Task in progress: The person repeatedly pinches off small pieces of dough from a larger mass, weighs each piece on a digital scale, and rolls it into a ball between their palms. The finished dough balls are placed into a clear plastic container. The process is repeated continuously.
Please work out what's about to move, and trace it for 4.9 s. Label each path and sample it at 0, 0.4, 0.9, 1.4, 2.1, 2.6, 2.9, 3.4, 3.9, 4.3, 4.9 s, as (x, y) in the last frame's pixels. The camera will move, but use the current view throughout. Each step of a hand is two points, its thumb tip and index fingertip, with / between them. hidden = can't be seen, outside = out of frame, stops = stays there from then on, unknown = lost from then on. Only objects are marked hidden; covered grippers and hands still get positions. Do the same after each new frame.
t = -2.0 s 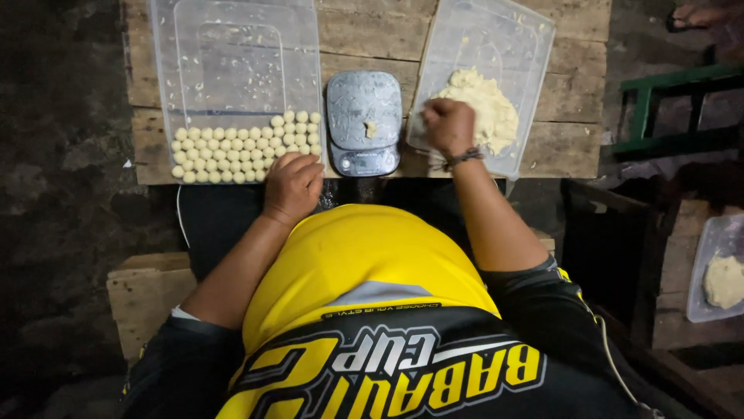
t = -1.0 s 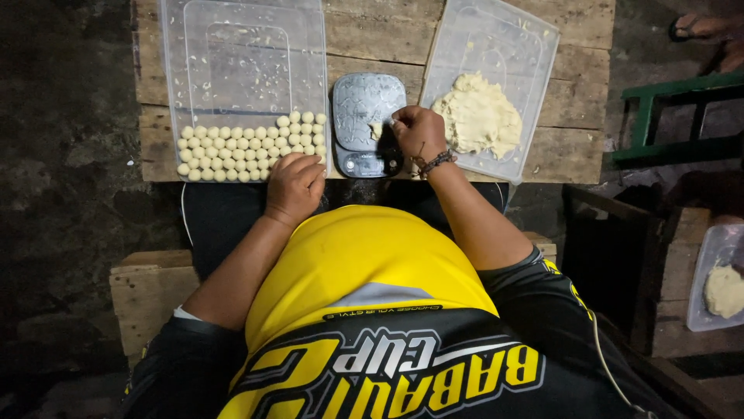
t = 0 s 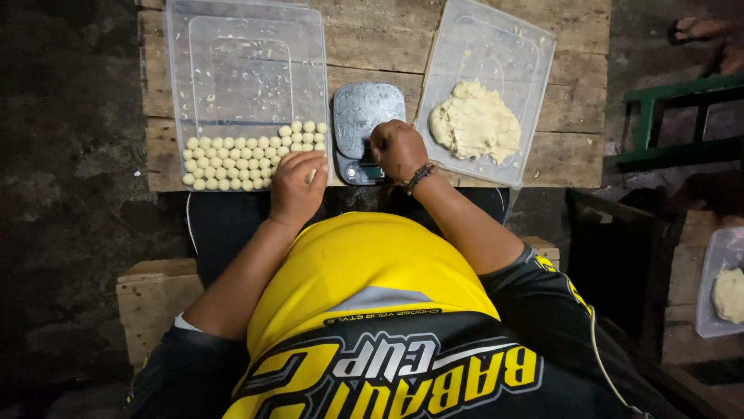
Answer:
left hand: (324, 165)/(326, 160) (321, 96)/(346, 91) (378, 118)/(384, 90) (416, 187)/(422, 85) (423, 185)/(425, 78) (451, 209)/(452, 101) (439, 201)/(453, 105) (445, 207)/(460, 115) (431, 173)/(430, 84) (436, 184)/(431, 92) (425, 177)/(420, 78)
right hand: (376, 149)/(375, 143) (330, 151)/(327, 142) (395, 105)/(369, 83) (423, 124)/(361, 92) (430, 140)/(389, 148) (467, 167)/(438, 90) (449, 116)/(369, 78) (465, 108)/(394, 77) (438, 119)/(373, 113) (459, 101)/(386, 66) (454, 109)/(373, 65)

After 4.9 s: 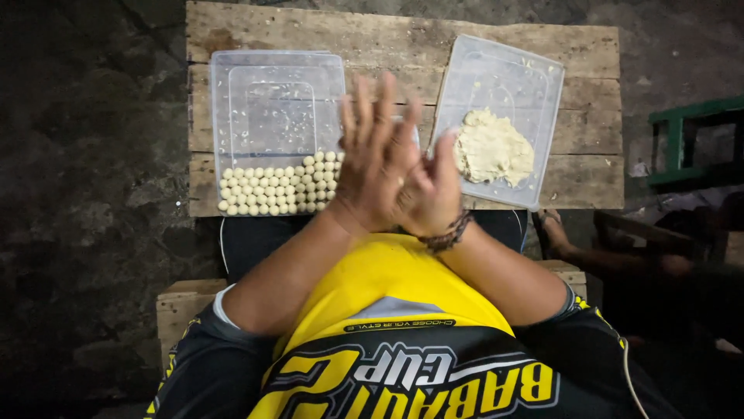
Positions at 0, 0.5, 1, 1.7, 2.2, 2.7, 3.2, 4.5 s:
small pale dough piece: hidden hidden hidden (308, 133) (304, 143) (300, 152) (297, 160) (297, 160)
left hand: (427, 193)/(418, 107) (428, 197)/(427, 113) (397, 159)/(369, 85) (314, 140)/(312, 128) (301, 164)/(298, 160) (309, 167)/(307, 153) (354, 195)/(356, 189) (349, 202)/(351, 199)
right hand: (453, 133)/(380, 99) (453, 132)/(377, 105) (376, 152)/(352, 137) (441, 130)/(421, 123) (491, 150)/(489, 149) (467, 176)/(472, 163) (466, 164)/(471, 160) (425, 163)/(418, 150)

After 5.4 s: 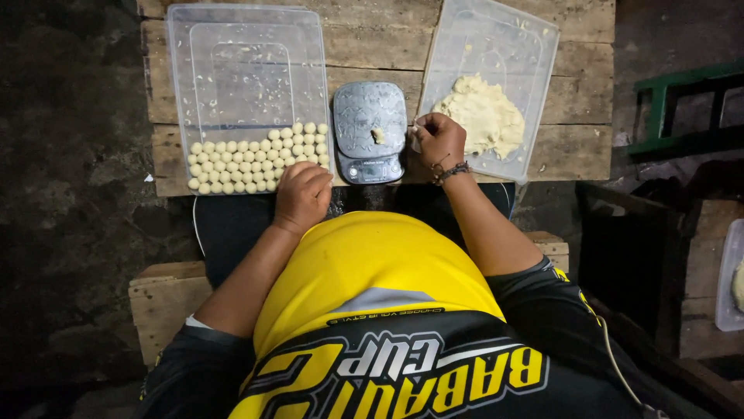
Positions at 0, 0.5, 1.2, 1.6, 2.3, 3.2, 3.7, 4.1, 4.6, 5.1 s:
small pale dough piece: (378, 135) (378, 135) (376, 137) (377, 133) (380, 135) (378, 138) (363, 131) hidden hidden hidden
left hand: (330, 181)/(333, 176) (331, 181)/(333, 176) (330, 182)/(332, 177) (330, 182)/(333, 177) (330, 181)/(333, 176) (331, 181)/(334, 177) (327, 137)/(328, 124) (323, 88)/(337, 74) (396, 181)/(389, 68) (427, 217)/(444, 111)
right hand: (416, 129)/(419, 122) (411, 128)/(413, 123) (381, 149)/(383, 141) (379, 147)/(381, 142) (416, 137)/(415, 125) (382, 141)/(374, 129) (366, 139)/(367, 128) (345, 138)/(333, 127) (442, 96)/(366, 59) (453, 121)/(388, 88)

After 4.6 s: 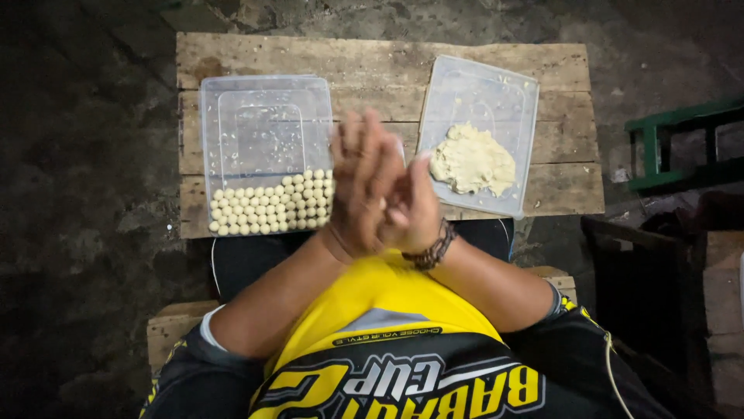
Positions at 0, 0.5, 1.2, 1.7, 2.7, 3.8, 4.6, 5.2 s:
left hand: (387, 214)/(377, 125) (414, 243)/(422, 155) (404, 198)/(406, 137) (442, 253)/(445, 172) (423, 216)/(408, 131) (433, 231)/(426, 149) (381, 187)/(364, 114) (388, 182)/(385, 169)
right hand: (424, 144)/(361, 118) (437, 164)/(381, 140) (413, 166)/(375, 169) (435, 165)/(385, 116) (430, 198)/(402, 139) (447, 171)/(392, 119) (384, 168)/(335, 151) (412, 153)/(376, 144)

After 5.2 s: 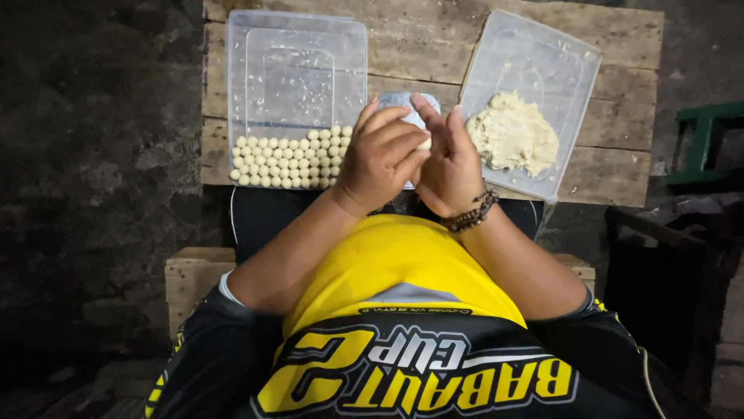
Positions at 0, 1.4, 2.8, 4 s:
small pale dough piece: (424, 143) hidden (305, 135) (305, 135)
left hand: (428, 148)/(427, 132) (325, 146)/(319, 132) (361, 184)/(362, 178) (360, 186)/(360, 180)
right hand: (459, 118)/(418, 103) (504, 153)/(509, 146) (484, 145)/(487, 141) (418, 155)/(414, 148)

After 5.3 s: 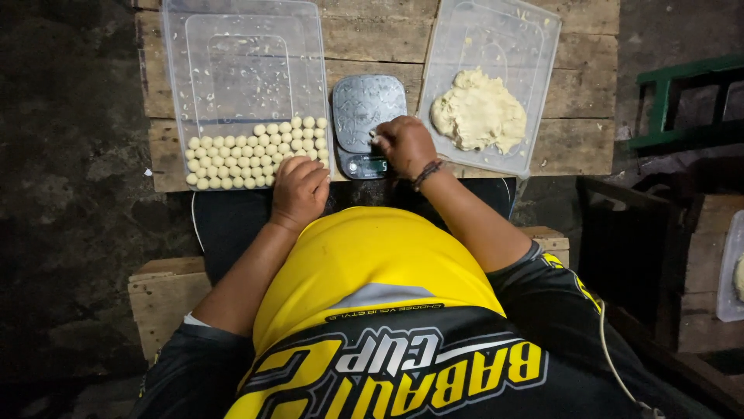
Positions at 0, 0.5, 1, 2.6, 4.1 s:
small pale dough piece: (375, 139) (329, 145) hidden hidden hidden
left hand: (328, 177)/(328, 172) (316, 118)/(329, 108) (326, 107)/(342, 79) (420, 198)/(411, 77) (414, 172)/(399, 69)
right hand: (377, 139)/(376, 130) (336, 148)/(338, 138) (368, 104)/(352, 79) (444, 136)/(354, 79) (430, 118)/(377, 132)

